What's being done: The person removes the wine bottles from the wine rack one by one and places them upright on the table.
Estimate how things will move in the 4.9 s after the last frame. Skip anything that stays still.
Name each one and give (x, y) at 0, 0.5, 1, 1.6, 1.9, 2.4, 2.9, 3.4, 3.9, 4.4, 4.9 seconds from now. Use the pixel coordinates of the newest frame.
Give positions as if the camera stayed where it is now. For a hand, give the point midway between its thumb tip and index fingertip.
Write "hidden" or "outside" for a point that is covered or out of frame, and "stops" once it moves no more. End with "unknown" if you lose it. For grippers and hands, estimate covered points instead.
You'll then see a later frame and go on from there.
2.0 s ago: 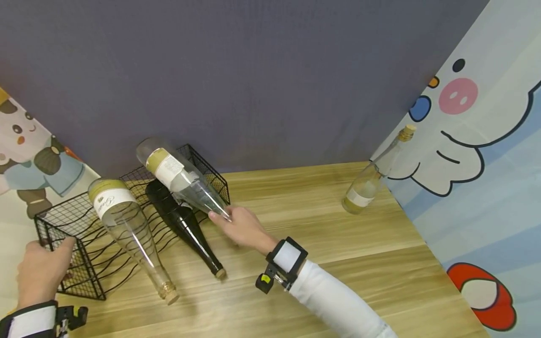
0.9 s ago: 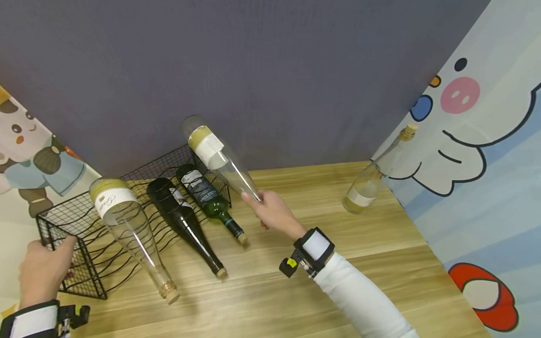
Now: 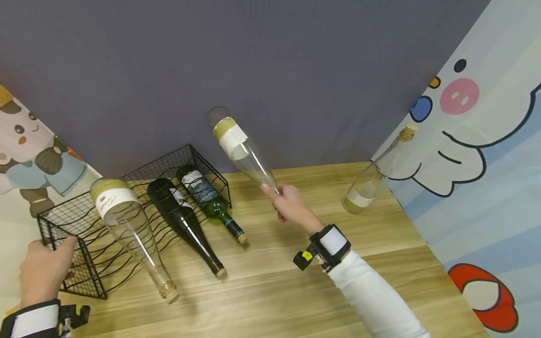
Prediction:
clear glass wine bottle with white label: (242, 150) (252, 148) (267, 147) (282, 152) (283, 155) (286, 162) (287, 167) (287, 181) (285, 184) (285, 188) (283, 190)
right hand: (267, 194) (275, 191) (289, 190) (301, 191) (302, 193) (306, 198) (307, 201) (310, 212) (309, 214) (308, 218) (311, 209)

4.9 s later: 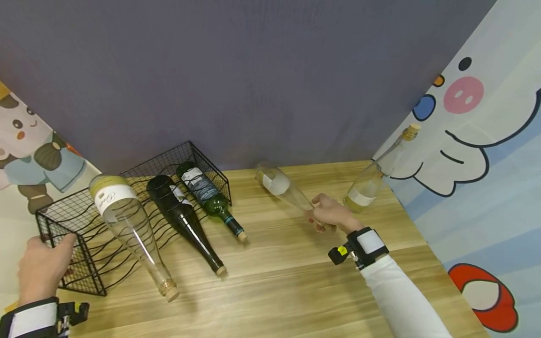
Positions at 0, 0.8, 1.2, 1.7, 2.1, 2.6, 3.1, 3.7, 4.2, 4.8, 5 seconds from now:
clear glass wine bottle with white label: (284, 189) (300, 172) (300, 174) (305, 174) (302, 173) (295, 177) (287, 177) (291, 172) (291, 174) (296, 177) (296, 179)
right hand: (312, 208) (335, 170) (335, 168) (342, 162) (334, 164) (307, 177) (289, 175) (290, 167) (290, 168) (298, 164) (300, 163)

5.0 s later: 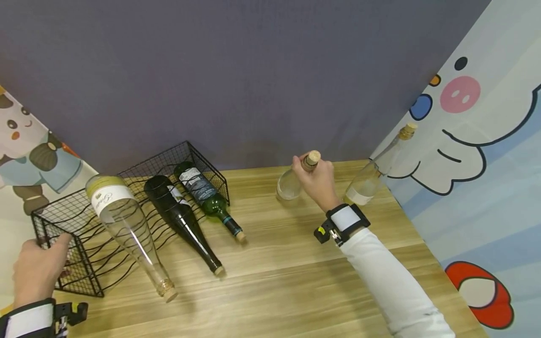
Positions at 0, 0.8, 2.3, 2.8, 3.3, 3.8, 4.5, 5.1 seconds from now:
clear glass wine bottle with white label: (294, 178) (291, 194) (291, 196) (292, 196) (295, 194) (310, 192) (321, 191) (332, 191)
right hand: (298, 162) (293, 166) (290, 170) (290, 170) (295, 170) (313, 166) (326, 165) (339, 165)

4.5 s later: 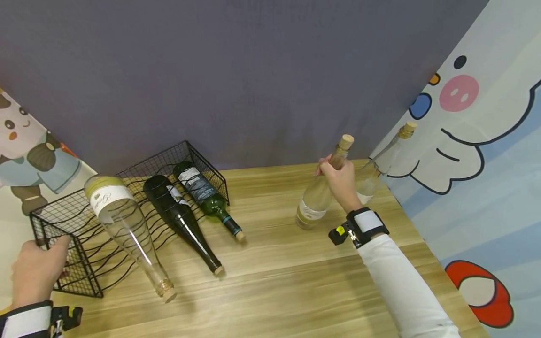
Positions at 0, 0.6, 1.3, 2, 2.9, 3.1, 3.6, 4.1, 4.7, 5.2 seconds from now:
clear glass wine bottle with white label: (320, 191) (331, 191) (347, 190) (361, 192) (383, 195) (387, 194) (392, 193) stops
right hand: (325, 164) (338, 164) (356, 163) (374, 166) (398, 166) (403, 167) (408, 168) (408, 166) (407, 164) (420, 149)

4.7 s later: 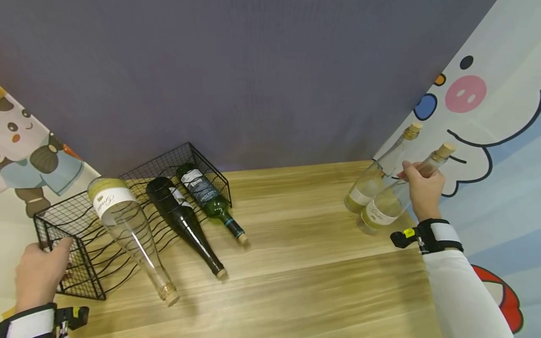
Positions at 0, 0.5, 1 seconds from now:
right hand: (413, 165) (426, 150) (451, 118)

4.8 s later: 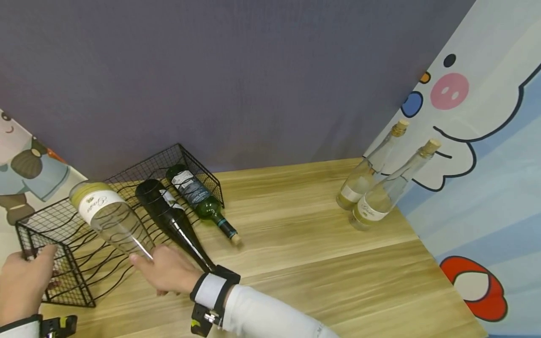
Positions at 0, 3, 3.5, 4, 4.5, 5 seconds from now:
clear glass wine bottle with white label: (118, 225) (168, 172) (191, 163) (217, 151) (241, 149) (256, 150)
right hand: (139, 270) (193, 217) (216, 207) (237, 198) (260, 192) (270, 188)

